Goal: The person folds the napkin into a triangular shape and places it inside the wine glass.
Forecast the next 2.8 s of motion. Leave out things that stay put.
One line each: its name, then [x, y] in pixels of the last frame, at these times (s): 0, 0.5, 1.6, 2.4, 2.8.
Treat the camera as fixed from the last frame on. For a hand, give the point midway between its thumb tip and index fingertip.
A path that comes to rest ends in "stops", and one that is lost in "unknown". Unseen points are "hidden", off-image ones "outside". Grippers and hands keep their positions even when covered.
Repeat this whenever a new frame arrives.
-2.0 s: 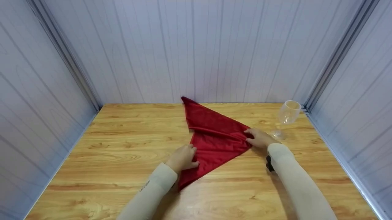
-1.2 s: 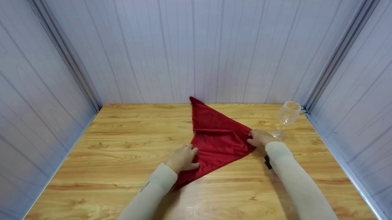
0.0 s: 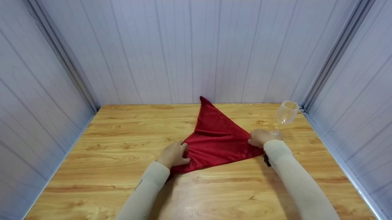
right hand: [250, 142] [245, 134] [237, 134] [242, 136] unknown

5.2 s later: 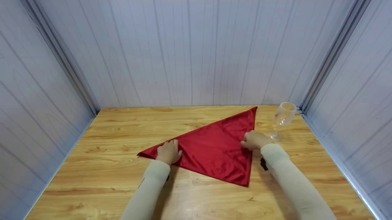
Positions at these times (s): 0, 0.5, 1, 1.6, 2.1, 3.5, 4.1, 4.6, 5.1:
left hand: [177, 148] [187, 155] [192, 163] [191, 162] [189, 158] [180, 152] [179, 155] [178, 152] [176, 150]
right hand: [244, 145] [245, 135] [246, 135] [246, 135] [245, 137] [244, 142] [244, 140] [244, 142] [244, 145]

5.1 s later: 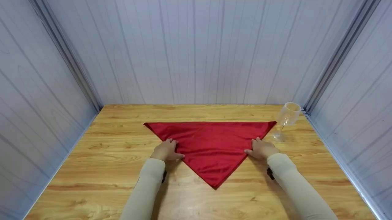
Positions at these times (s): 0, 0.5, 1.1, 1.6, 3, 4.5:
left hand: [179, 148] [179, 148] [184, 153] [195, 163] [210, 186] [210, 183]
right hand: [247, 145] [247, 145] [246, 145] [230, 154] [219, 183] [217, 180]

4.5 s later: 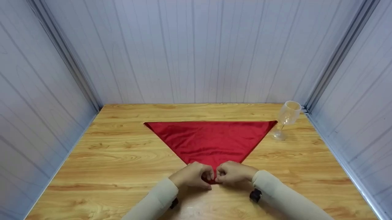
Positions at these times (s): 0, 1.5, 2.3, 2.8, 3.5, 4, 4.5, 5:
left hand: [210, 182] [211, 177] [207, 175] [208, 173] [210, 177] [210, 171] [208, 170] [206, 169]
right hand: [217, 179] [214, 179] [214, 174] [214, 174] [215, 173] [215, 172] [216, 173] [216, 169]

